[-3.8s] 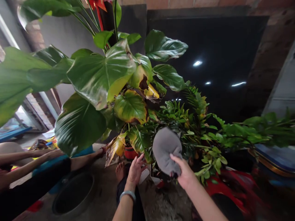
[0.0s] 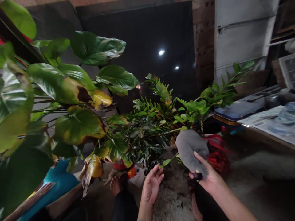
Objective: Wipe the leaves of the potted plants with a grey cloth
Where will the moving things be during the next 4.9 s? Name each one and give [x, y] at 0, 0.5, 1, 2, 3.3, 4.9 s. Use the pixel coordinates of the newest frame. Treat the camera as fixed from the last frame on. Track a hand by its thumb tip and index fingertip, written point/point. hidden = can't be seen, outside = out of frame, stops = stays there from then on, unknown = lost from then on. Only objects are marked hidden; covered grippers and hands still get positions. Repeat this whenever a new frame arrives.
grey cloth: [192, 151] [175, 138] [176, 132] [168, 129] [149, 162] [138, 181]
left hand: [152, 170]/[156, 166] [153, 173]/[155, 168] [139, 168]/[140, 168] [153, 164]/[152, 159] [140, 171]/[138, 169] [119, 169]/[127, 163]
right hand: [189, 155]/[194, 160] [176, 143]/[180, 149] [176, 140]/[178, 142] [166, 136]/[169, 138] [150, 162]/[153, 161] [136, 176]/[141, 180]

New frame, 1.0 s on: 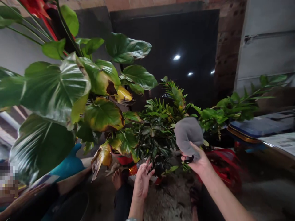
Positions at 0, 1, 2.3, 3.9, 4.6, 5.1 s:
grey cloth: [188, 136] [181, 131] [158, 160] [144, 176] [160, 170] [159, 172]
left hand: [146, 165]/[146, 165] [160, 164]/[158, 159] [145, 168]/[144, 166] [126, 162]/[134, 158] [166, 184]/[162, 180] [165, 178]/[159, 177]
right hand: [187, 145]/[189, 147] [178, 138]/[180, 141] [158, 161]/[160, 161] [143, 171]/[148, 176] [157, 184]/[153, 180] [178, 164]/[185, 171]

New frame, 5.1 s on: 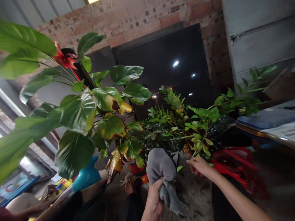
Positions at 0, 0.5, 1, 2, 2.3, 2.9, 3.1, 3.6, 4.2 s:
grey cloth: [162, 172] [174, 161] [175, 157] [170, 144] [172, 150] [163, 128] [170, 152] [167, 146] [172, 163]
left hand: [167, 176]/[163, 176] [176, 157]/[174, 157] [177, 154]/[174, 155] [173, 145]/[170, 145] [173, 154]/[170, 150] [166, 136]/[163, 135] [172, 150]/[170, 151] [169, 148]/[167, 147] [174, 162]/[172, 160]
right hand: [182, 166]/[189, 171] [185, 154]/[187, 156] [189, 154]/[189, 155] [191, 150]/[187, 152] [194, 151]/[190, 152] [191, 149]/[187, 151] [191, 150]/[187, 151] [190, 150]/[186, 151] [187, 154]/[186, 153]

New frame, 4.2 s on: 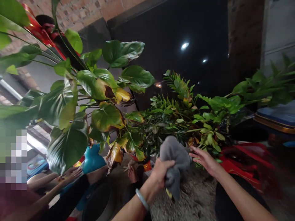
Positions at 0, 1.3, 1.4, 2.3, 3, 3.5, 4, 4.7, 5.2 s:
grey cloth: [175, 160] [168, 138] [161, 126] [170, 147] [147, 130] [140, 132] [134, 133] [141, 168] [141, 155]
left hand: [177, 159]/[175, 156] [168, 144]/[166, 138] [164, 133]/[160, 131] [170, 156]/[168, 149] [150, 137]/[148, 136] [145, 139]/[143, 139] [137, 142]/[134, 140] [142, 167]/[140, 168] [144, 158]/[141, 157]
right hand: [192, 149]/[191, 148] [191, 146]/[190, 144] [190, 146]/[189, 143] [192, 144]/[189, 142] [193, 144]/[190, 142] stops

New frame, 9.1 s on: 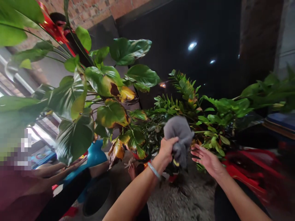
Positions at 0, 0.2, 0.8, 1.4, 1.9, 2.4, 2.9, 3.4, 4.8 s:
grey cloth: [179, 136] [187, 167] [183, 163] [173, 153] [181, 152] [179, 159] [179, 154] [176, 148] [168, 145]
left hand: [180, 138]/[176, 137] [187, 163]/[185, 159] [182, 160]/[180, 156] [171, 156]/[171, 151] [180, 155]/[178, 150] [181, 159]/[178, 157] [180, 153]/[177, 151] [178, 151]/[174, 147] [166, 150]/[163, 144]
right hand: [199, 148]/[196, 145] [197, 151]/[195, 148] [193, 152]/[191, 151] [192, 142]/[191, 140] [194, 142]/[191, 138] [191, 140]/[190, 142] [196, 138]/[193, 137] [196, 139]/[194, 139] [196, 142]/[192, 140]

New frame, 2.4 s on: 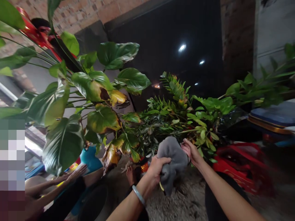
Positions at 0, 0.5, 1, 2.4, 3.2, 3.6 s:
grey cloth: [172, 160] [172, 154] [169, 149] [161, 146] [162, 142] [152, 136]
left hand: [174, 160]/[171, 157] [173, 153]/[170, 151] [170, 151]/[168, 148] [158, 152]/[156, 145] [164, 145]/[160, 142] [149, 144]/[148, 140]
right hand: [184, 140]/[183, 141] [188, 137]/[186, 137] [189, 139]/[186, 138] [188, 141]/[185, 139] stops

